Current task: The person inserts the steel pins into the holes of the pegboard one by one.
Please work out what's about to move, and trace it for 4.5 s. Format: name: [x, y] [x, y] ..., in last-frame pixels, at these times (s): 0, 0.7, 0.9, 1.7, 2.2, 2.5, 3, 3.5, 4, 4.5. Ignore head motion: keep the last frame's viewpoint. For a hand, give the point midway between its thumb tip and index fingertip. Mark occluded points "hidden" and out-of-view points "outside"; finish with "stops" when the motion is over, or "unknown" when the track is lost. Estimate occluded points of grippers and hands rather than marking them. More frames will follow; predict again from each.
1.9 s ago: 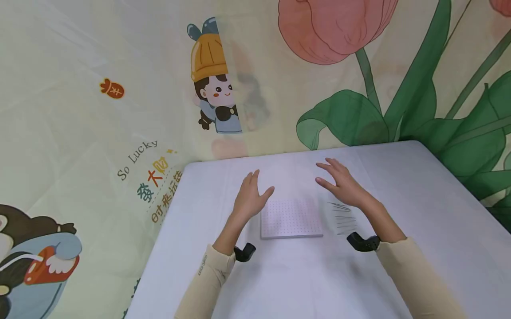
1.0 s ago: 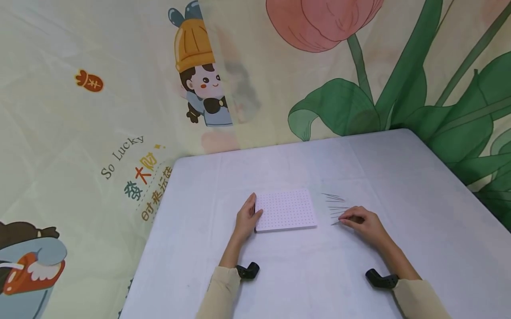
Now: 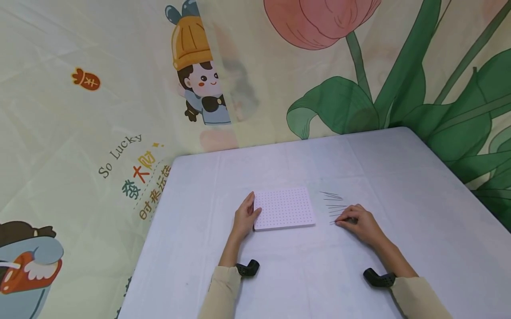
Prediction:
thin steel pin: [336, 222] [337, 221] [336, 220] [320, 209] [300, 212] stops
right hand: [336, 223] [337, 218] [337, 216] [317, 208] [300, 208] [299, 208] [298, 210] stops

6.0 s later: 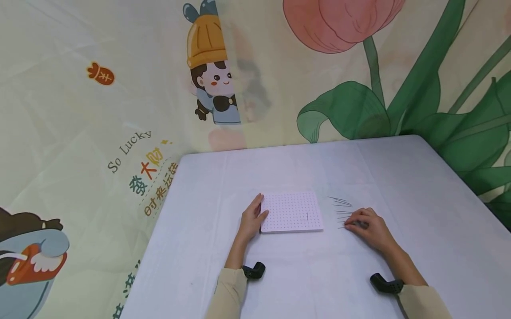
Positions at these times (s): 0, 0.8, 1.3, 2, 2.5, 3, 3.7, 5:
thin steel pin: [344, 227] [345, 226] [343, 223] [324, 210] [308, 213] stops
right hand: [346, 226] [345, 226] [345, 222] [324, 205] [307, 210] [306, 212] [306, 214] [343, 216]

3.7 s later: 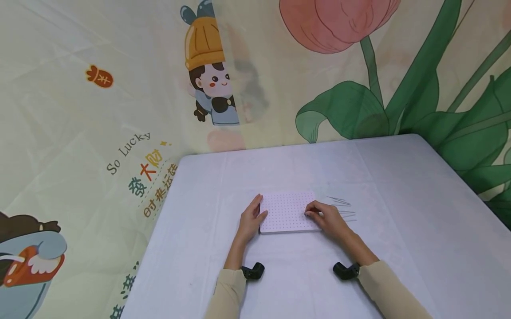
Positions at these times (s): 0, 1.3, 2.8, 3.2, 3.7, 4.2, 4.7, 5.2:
thin steel pin: [350, 221] [350, 221] [338, 207] [325, 206] [306, 212] stops
right hand: [305, 214] [342, 216] [339, 207] [327, 201] [307, 208] [304, 211] stops

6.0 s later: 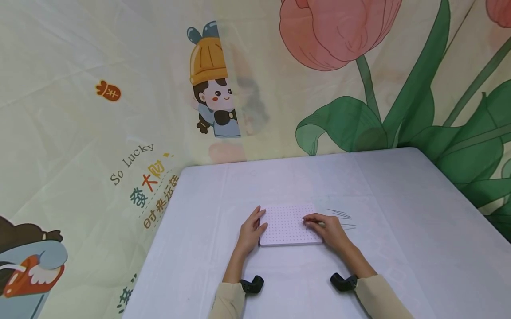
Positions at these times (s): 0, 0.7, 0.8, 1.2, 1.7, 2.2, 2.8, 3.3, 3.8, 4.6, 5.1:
thin steel pin: [349, 229] [349, 229] [349, 229] [349, 229] [342, 229] [342, 230] [343, 226] [337, 220] [323, 215] [304, 219] [304, 220]
right hand: [304, 223] [338, 218] [341, 220] [343, 229] [341, 230] [341, 231] [344, 224] [337, 220] [321, 212] [303, 217] [303, 218]

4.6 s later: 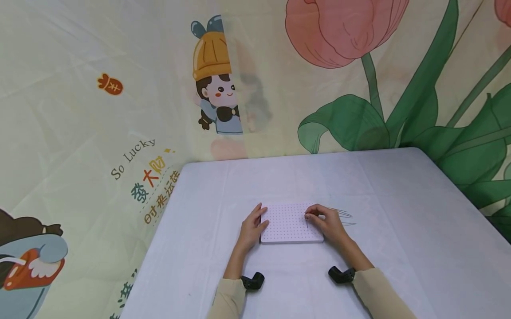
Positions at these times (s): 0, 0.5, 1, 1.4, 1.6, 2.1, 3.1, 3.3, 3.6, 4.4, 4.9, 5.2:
thin steel pin: [349, 224] [349, 224] [349, 224] [349, 224] [349, 224] [349, 224] [347, 225] [347, 225] [348, 225] [343, 215] [324, 211] [312, 211]
right hand: [305, 215] [305, 216] [305, 216] [315, 210] [333, 208] [345, 222] [345, 226] [345, 226] [345, 227] [340, 215] [321, 206] [310, 206]

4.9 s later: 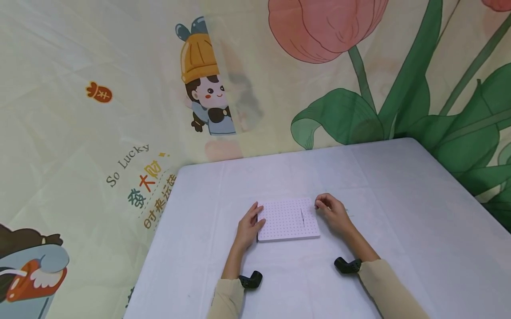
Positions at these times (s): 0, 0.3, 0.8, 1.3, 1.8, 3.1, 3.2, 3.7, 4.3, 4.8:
thin steel pin: [316, 207] [305, 208] stops
right hand: [315, 203] [304, 203] [299, 206] [299, 208] [299, 209] [337, 202] [340, 206] [339, 217] stops

